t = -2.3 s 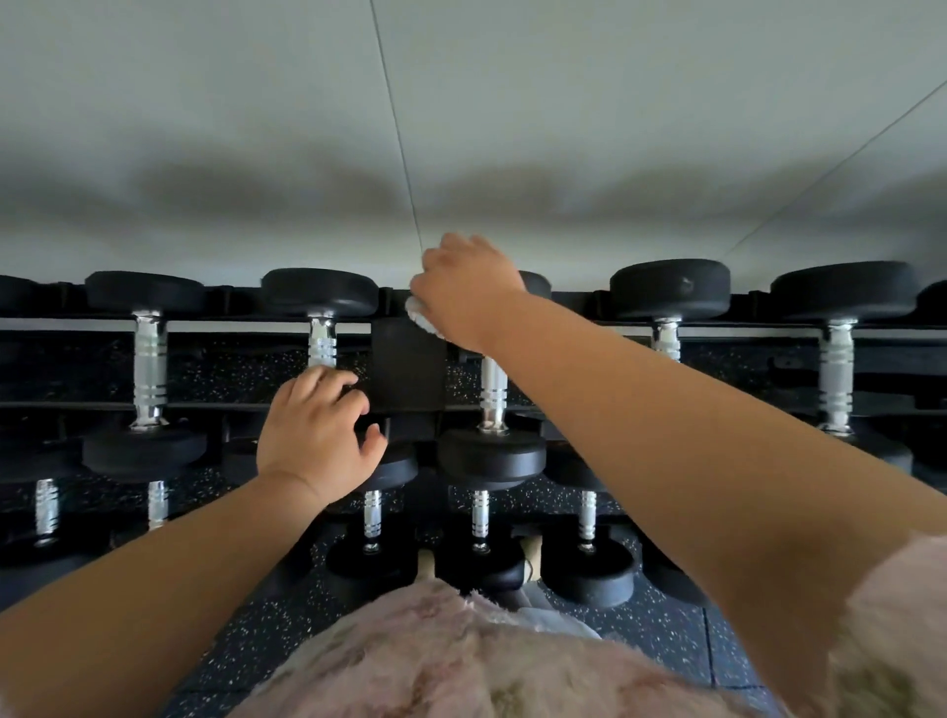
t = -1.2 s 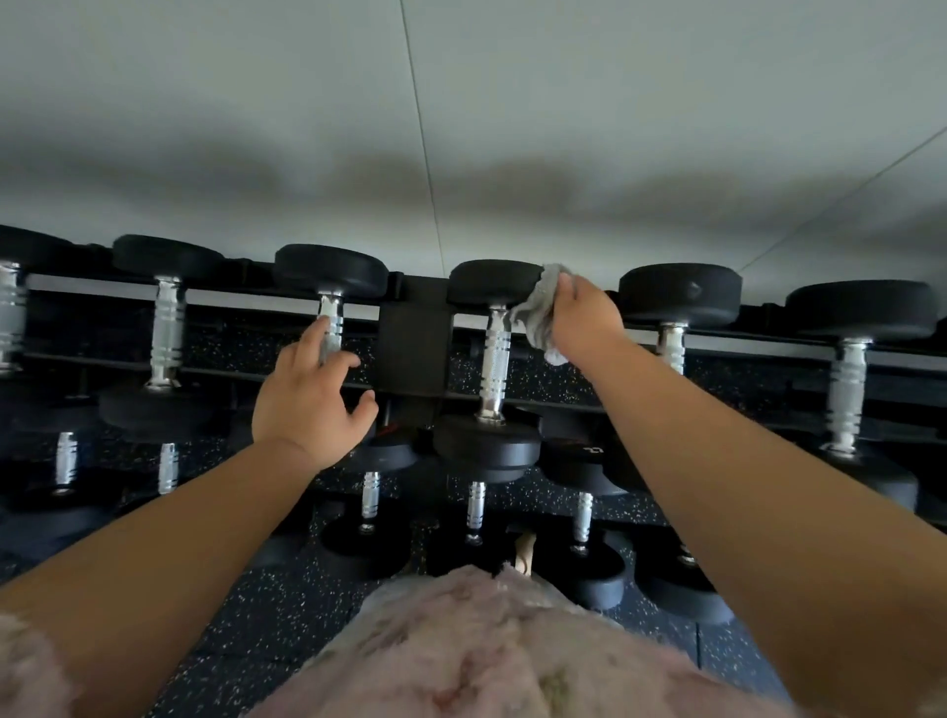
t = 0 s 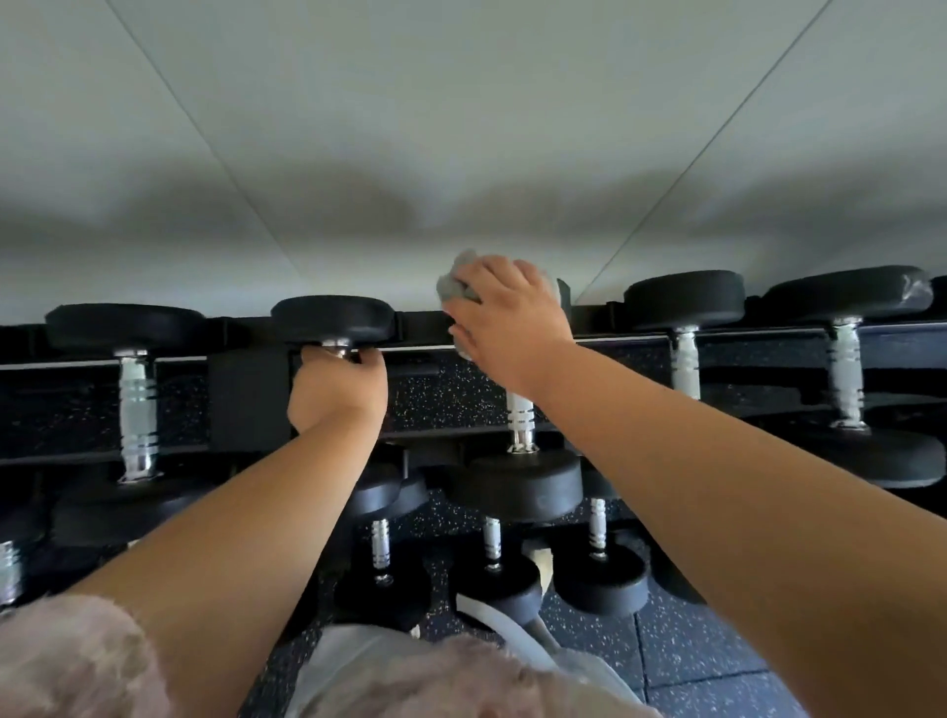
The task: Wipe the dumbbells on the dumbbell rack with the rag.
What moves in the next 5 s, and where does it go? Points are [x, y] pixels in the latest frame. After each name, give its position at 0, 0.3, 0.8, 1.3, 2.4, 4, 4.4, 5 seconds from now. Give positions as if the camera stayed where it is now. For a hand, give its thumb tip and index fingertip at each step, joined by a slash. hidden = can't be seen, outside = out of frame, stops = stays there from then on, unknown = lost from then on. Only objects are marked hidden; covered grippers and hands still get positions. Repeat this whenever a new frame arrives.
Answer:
grey rag: [462, 289] [502, 306] [511, 312] [460, 302] [490, 287] [519, 382] [513, 362] [522, 394]
left hand: [363, 348]/[329, 364] [358, 349]/[322, 366] [354, 348]/[318, 365] [352, 347]/[317, 364] [356, 345]/[319, 363] [365, 343]/[322, 359] [365, 343]/[323, 356] [389, 419]/[326, 374]
right hand: [461, 333]/[458, 300] [514, 288]/[515, 262] [528, 262]/[516, 260] [469, 291]/[466, 286] [482, 306]/[485, 267] [493, 390]/[534, 387] [497, 357]/[525, 369] [520, 401]/[539, 400]

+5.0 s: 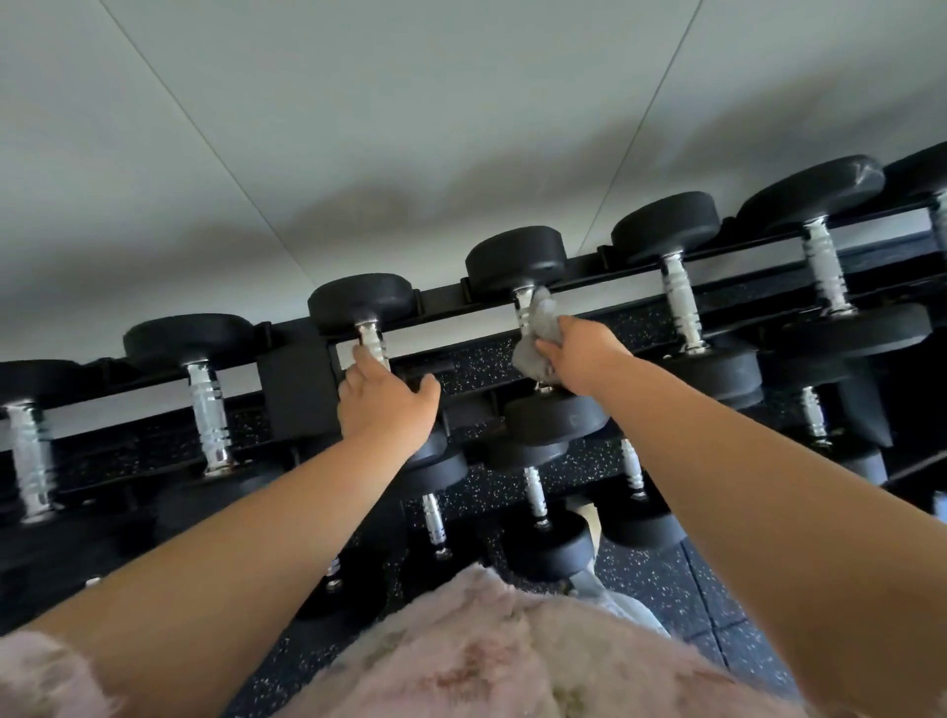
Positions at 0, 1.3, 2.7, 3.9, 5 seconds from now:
grey rag: [537, 336] [550, 402] [633, 367] [708, 357] [658, 302]
left hand: [426, 376]/[363, 351] [467, 427]/[445, 430] [486, 409]/[461, 402] [604, 371]/[582, 375] [578, 355]/[570, 367]
right hand: [537, 340]/[554, 340] [558, 409]/[581, 372] [656, 394]/[660, 339] [719, 366]/[713, 330] [671, 311]/[680, 296]

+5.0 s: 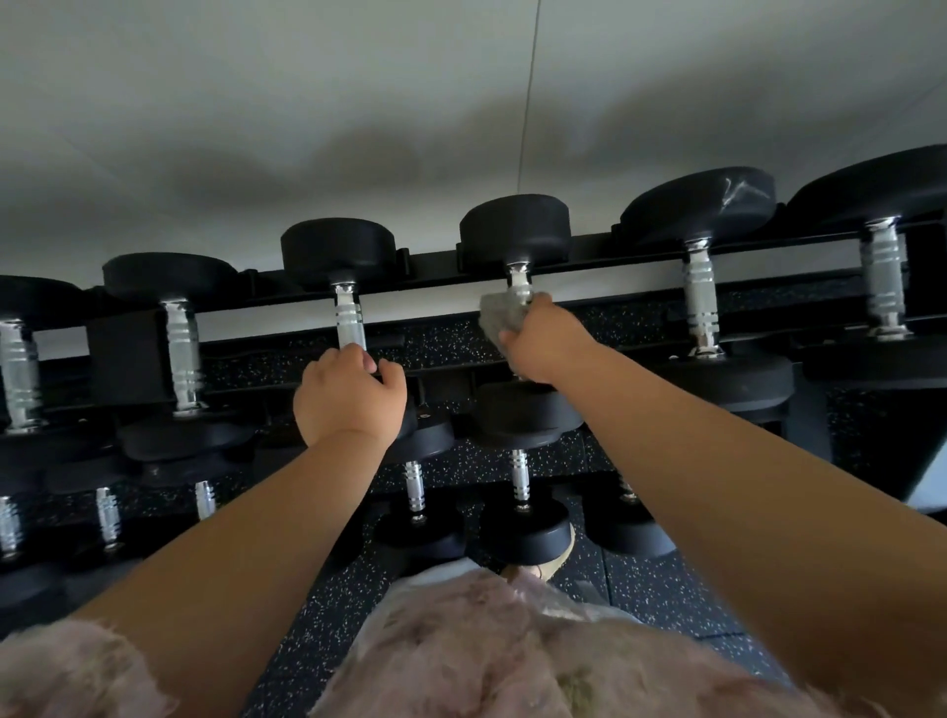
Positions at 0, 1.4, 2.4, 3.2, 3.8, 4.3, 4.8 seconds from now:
grey rag: [502, 315] [447, 257] [489, 200] [701, 335] [743, 352] [716, 332] [687, 301]
left hand: [379, 365]/[374, 376] [387, 368]/[380, 387] [386, 372]/[380, 390] [401, 375]/[387, 400] [582, 345]/[539, 311] [543, 317]/[506, 328] [542, 326]/[516, 333]
right hand: [508, 328]/[533, 310] [478, 287]/[461, 226] [481, 209]/[512, 160] [728, 339]/[708, 303] [761, 364]/[790, 315] [744, 345]/[735, 312] [708, 312]/[716, 302]

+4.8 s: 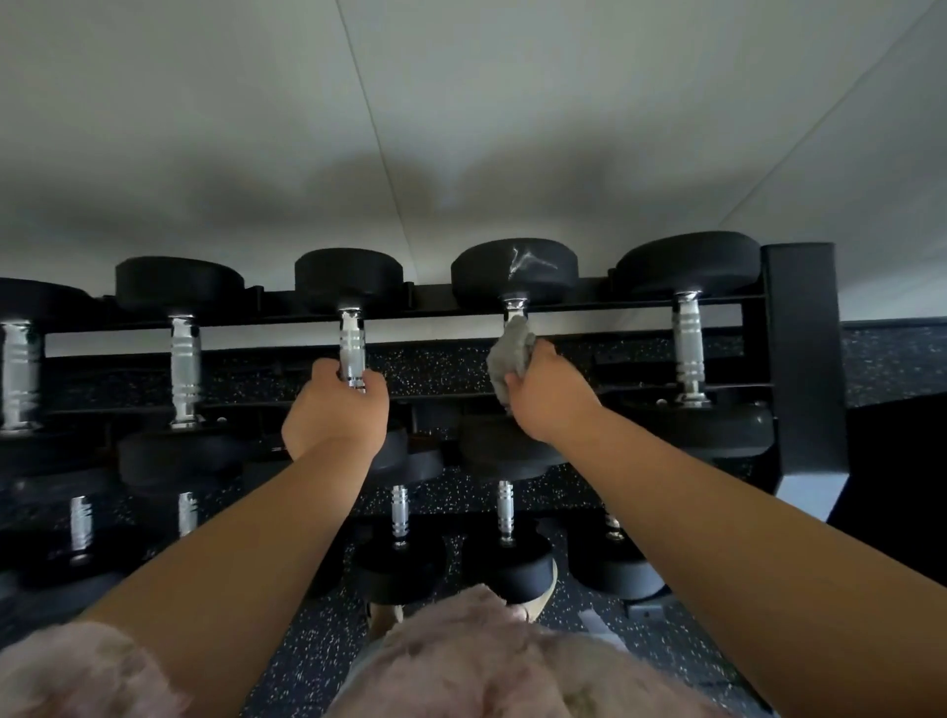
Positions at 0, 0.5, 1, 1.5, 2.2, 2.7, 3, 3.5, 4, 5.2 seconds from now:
grey rag: [509, 357] [512, 354] [440, 269] [498, 227] [434, 326] [540, 236] [585, 264] [680, 249] [692, 240] [675, 314]
left hand: [361, 372]/[343, 376] [362, 373]/[343, 373] [360, 375]/[345, 375] [360, 375]/[345, 374] [360, 378]/[344, 375] [358, 378]/[345, 376] [360, 377]/[344, 376] [472, 356]/[443, 347] [593, 370]/[550, 353] [594, 375]/[561, 375]
right hand: [521, 369]/[542, 358] [525, 353]/[534, 350] [457, 288]/[441, 233] [485, 252]/[479, 223] [448, 332]/[442, 314] [534, 253]/[540, 250] [592, 283]/[601, 249] [684, 261]/[674, 235] [696, 246]/[720, 211] [671, 312]/[686, 333]

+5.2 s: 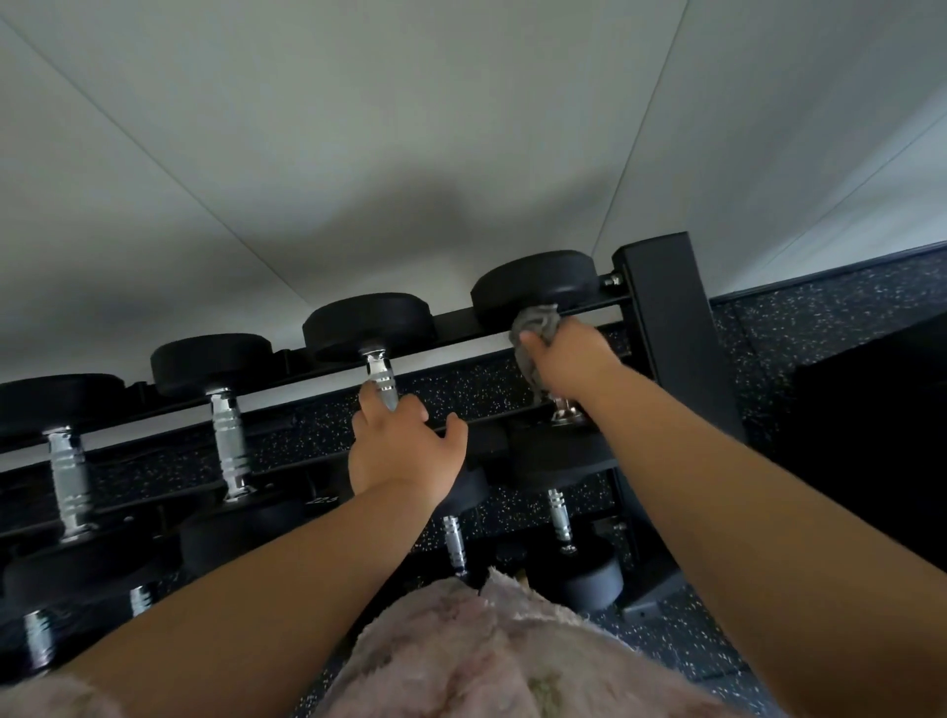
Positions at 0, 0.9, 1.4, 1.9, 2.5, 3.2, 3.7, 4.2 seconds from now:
grey rag: [533, 335] [596, 393] [583, 418] [562, 427] [522, 434] [569, 557] [585, 612] [586, 503]
left hand: [453, 414]/[427, 418] [453, 414]/[425, 422] [452, 417]/[425, 423] [450, 419]/[423, 426] [450, 418]/[420, 421] [460, 445]/[450, 442] [444, 643]/[441, 594] [455, 573]/[439, 575]
right hand: [524, 335]/[551, 350] [625, 380]/[617, 377] [600, 435]/[599, 402] [558, 484]/[533, 440] [522, 461]/[521, 443] [584, 558]/[586, 541] [618, 587]/[613, 585] [591, 494]/[597, 469]

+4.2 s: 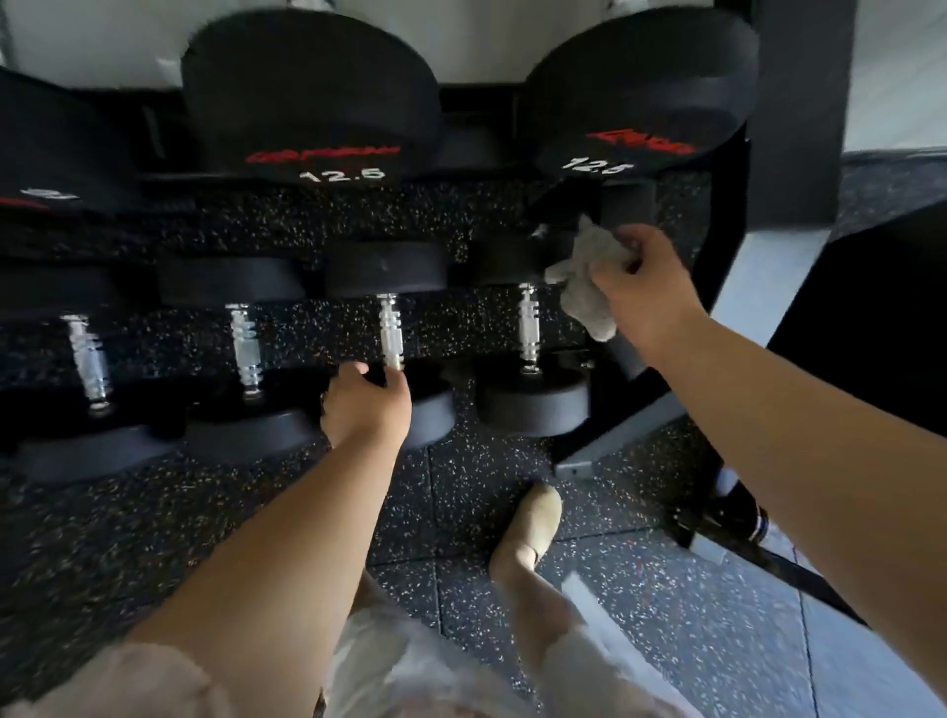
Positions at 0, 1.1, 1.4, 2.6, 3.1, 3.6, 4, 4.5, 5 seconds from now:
grey rag: [587, 278] [544, 224] [514, 237] [566, 275] [526, 337] [541, 353] [494, 387] [561, 383] [544, 397]
left hand: [389, 365]/[366, 370] [411, 364]/[407, 379] [412, 365]/[410, 381] [412, 366]/[405, 385] [409, 367]/[405, 389] [408, 365]/[406, 383] stops
right hand: [602, 260]/[613, 234] [541, 212]/[562, 195] [519, 251]/[510, 221] [559, 315]/[595, 264] [519, 344]/[549, 336] [555, 366]/[552, 355] [472, 431]/[476, 419] [538, 393]/[546, 404] [566, 388]/[561, 375]

